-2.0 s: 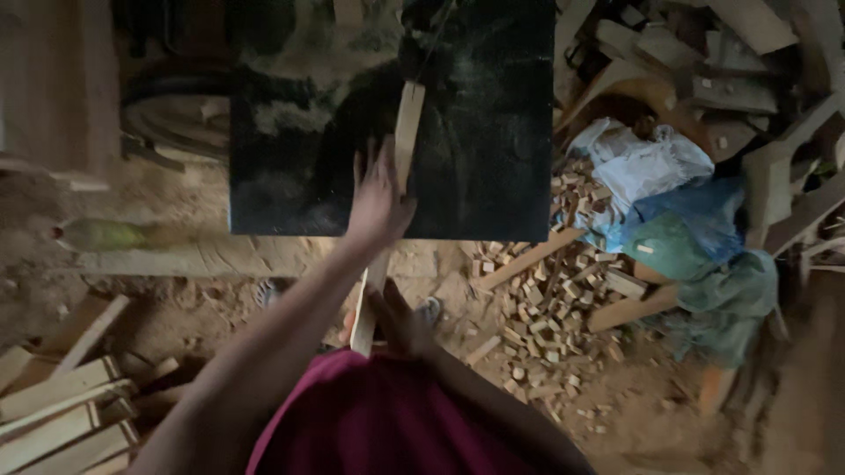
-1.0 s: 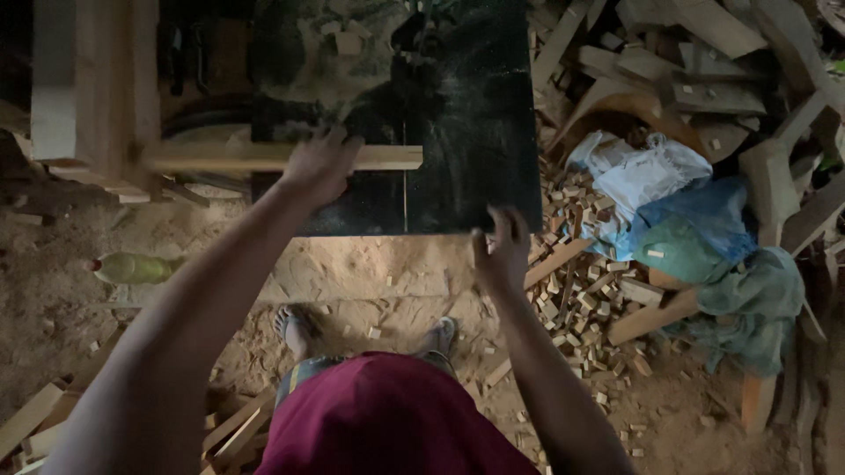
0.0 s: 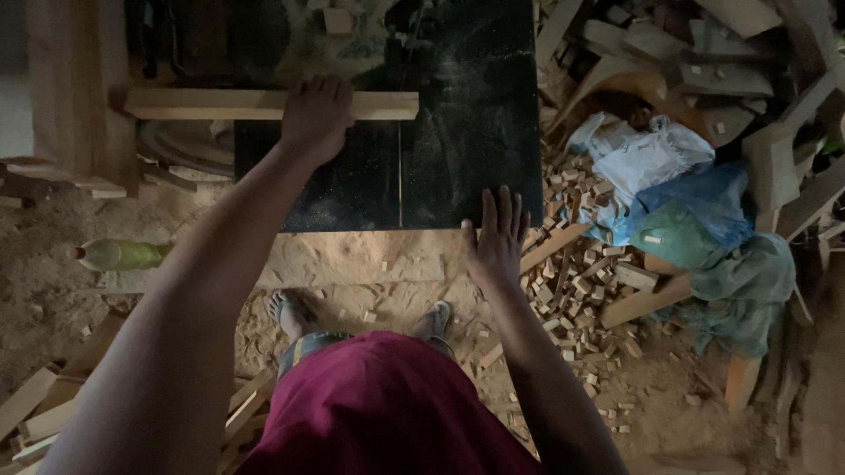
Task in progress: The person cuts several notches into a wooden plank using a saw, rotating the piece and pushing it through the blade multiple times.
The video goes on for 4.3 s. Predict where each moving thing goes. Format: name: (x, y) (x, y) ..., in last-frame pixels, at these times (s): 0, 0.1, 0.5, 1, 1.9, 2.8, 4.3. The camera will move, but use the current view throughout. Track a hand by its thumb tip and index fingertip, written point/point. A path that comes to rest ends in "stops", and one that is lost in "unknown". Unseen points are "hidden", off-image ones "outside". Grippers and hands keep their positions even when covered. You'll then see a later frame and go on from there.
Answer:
light wooden plank: (272, 104) (272, 104) (270, 100) (271, 98) (269, 94) (268, 93) (270, 79)
left hand: (346, 119)/(342, 90) (344, 119)/(342, 88) (347, 119)/(342, 79) (347, 116)/(342, 81) (349, 110)/(341, 76) (345, 111)/(340, 75) (348, 104)/(345, 62)

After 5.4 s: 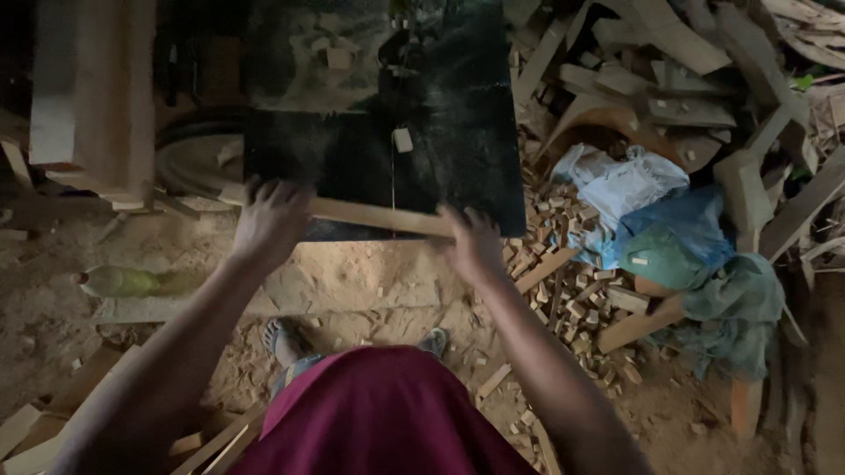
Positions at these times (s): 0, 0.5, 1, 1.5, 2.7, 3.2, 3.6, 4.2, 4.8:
light wooden plank: (343, 211) (543, 232) (441, 289) (416, 250) (418, 233) stops
left hand: (310, 219)/(310, 190) (321, 287)/(335, 267) (375, 268)/(374, 244) (419, 214)/(382, 175) (416, 196)/(383, 154) (418, 194)/(383, 152) stops
right hand: (431, 235)/(445, 206) (546, 309)/(554, 310) (487, 356)/(504, 346) (423, 336)/(446, 310) (432, 271)/(423, 267) (433, 271)/(427, 266) (432, 270)/(427, 264) (431, 269)/(422, 262) (429, 270)/(420, 271)

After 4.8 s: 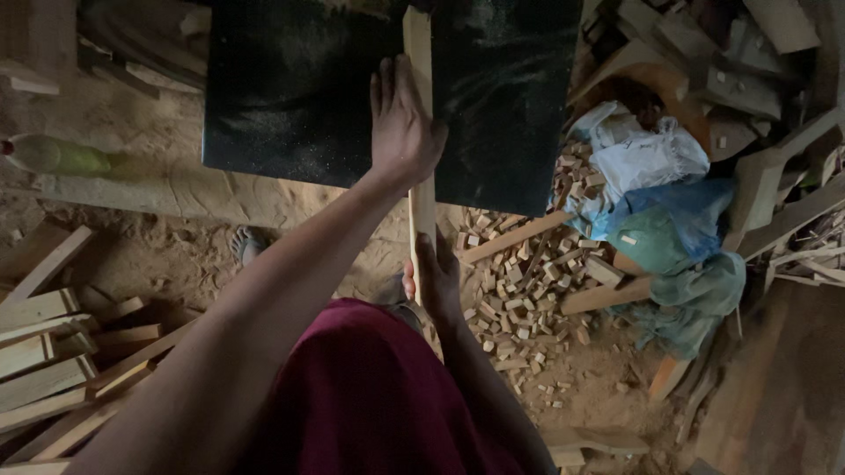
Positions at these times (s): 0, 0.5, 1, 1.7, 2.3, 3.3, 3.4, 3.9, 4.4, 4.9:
light wooden plank: (421, 172) (422, 172) (422, 173) (421, 171) (422, 173) (420, 203) (416, 211) (405, 249) (404, 209) (409, 193)
left hand: (431, 119)/(397, 52) (435, 119)/(395, 51) (429, 122)/(394, 53) (439, 116)/(394, 52) (436, 119)/(394, 52) (432, 170)/(383, 102) (421, 212)/(375, 145) (408, 288)/(391, 233) (416, 188)/(391, 137) (418, 153)/(384, 79)
right hand: (426, 231)/(415, 225) (428, 232)/(422, 218) (428, 233)/(421, 221) (428, 229)/(417, 223) (429, 228)/(417, 221) (429, 279)/(429, 257) (421, 299)/(443, 266) (414, 292)/(446, 270) (398, 306)/(422, 263) (408, 248)/(414, 227)

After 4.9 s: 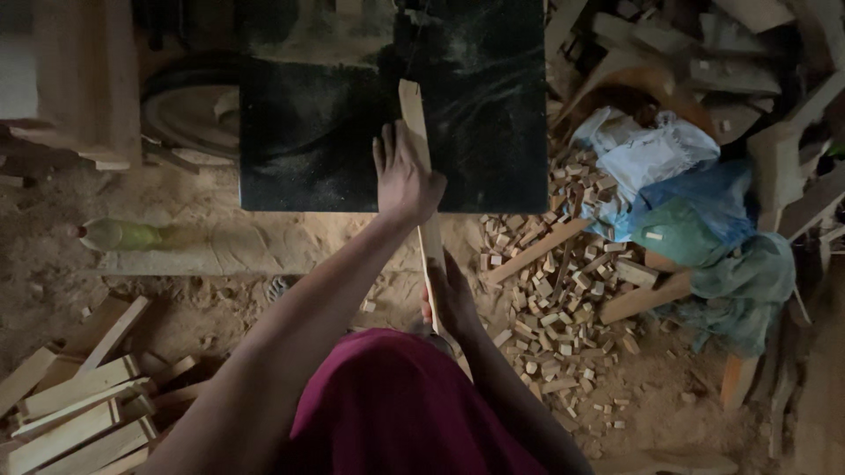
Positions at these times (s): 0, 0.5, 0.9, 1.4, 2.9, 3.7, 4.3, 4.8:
light wooden plank: (426, 211) (430, 206) (431, 204) (432, 203) (431, 194) stops
left hand: (430, 176)/(394, 118) (435, 172)/(399, 113) (438, 168)/(401, 111) (435, 168)/(398, 111) (441, 163)/(402, 107) stops
right hand: (431, 259)/(435, 243) (436, 249)/(435, 237) (439, 248)/(436, 237) (440, 247)/(437, 239) (441, 242)/(436, 241) stops

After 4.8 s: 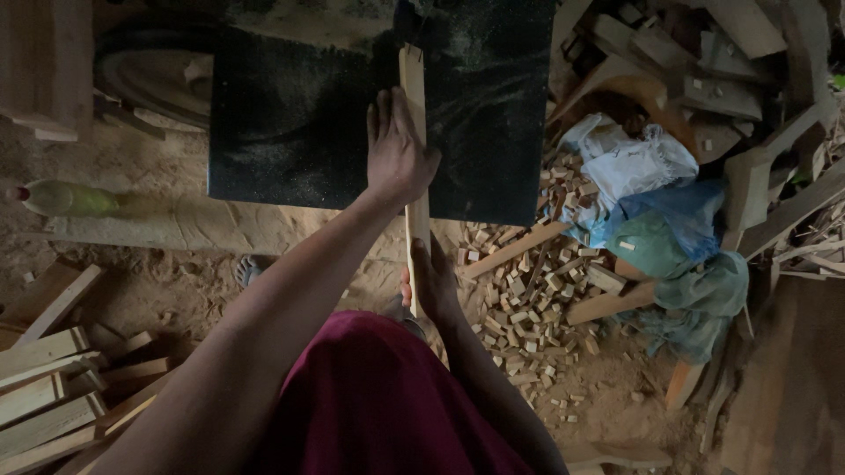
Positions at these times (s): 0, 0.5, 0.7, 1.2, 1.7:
light wooden plank: (417, 185) (419, 186) (419, 186) (419, 189) (375, 220)
left hand: (431, 151)/(393, 87) (432, 150)/(396, 86) (430, 150)/(396, 86) (427, 147)/(397, 85) (393, 219)/(355, 154)
right hand: (419, 239)/(415, 230) (420, 239)/(416, 228) (420, 238)/(414, 233) (421, 242)/(419, 231) (373, 313)/(398, 269)

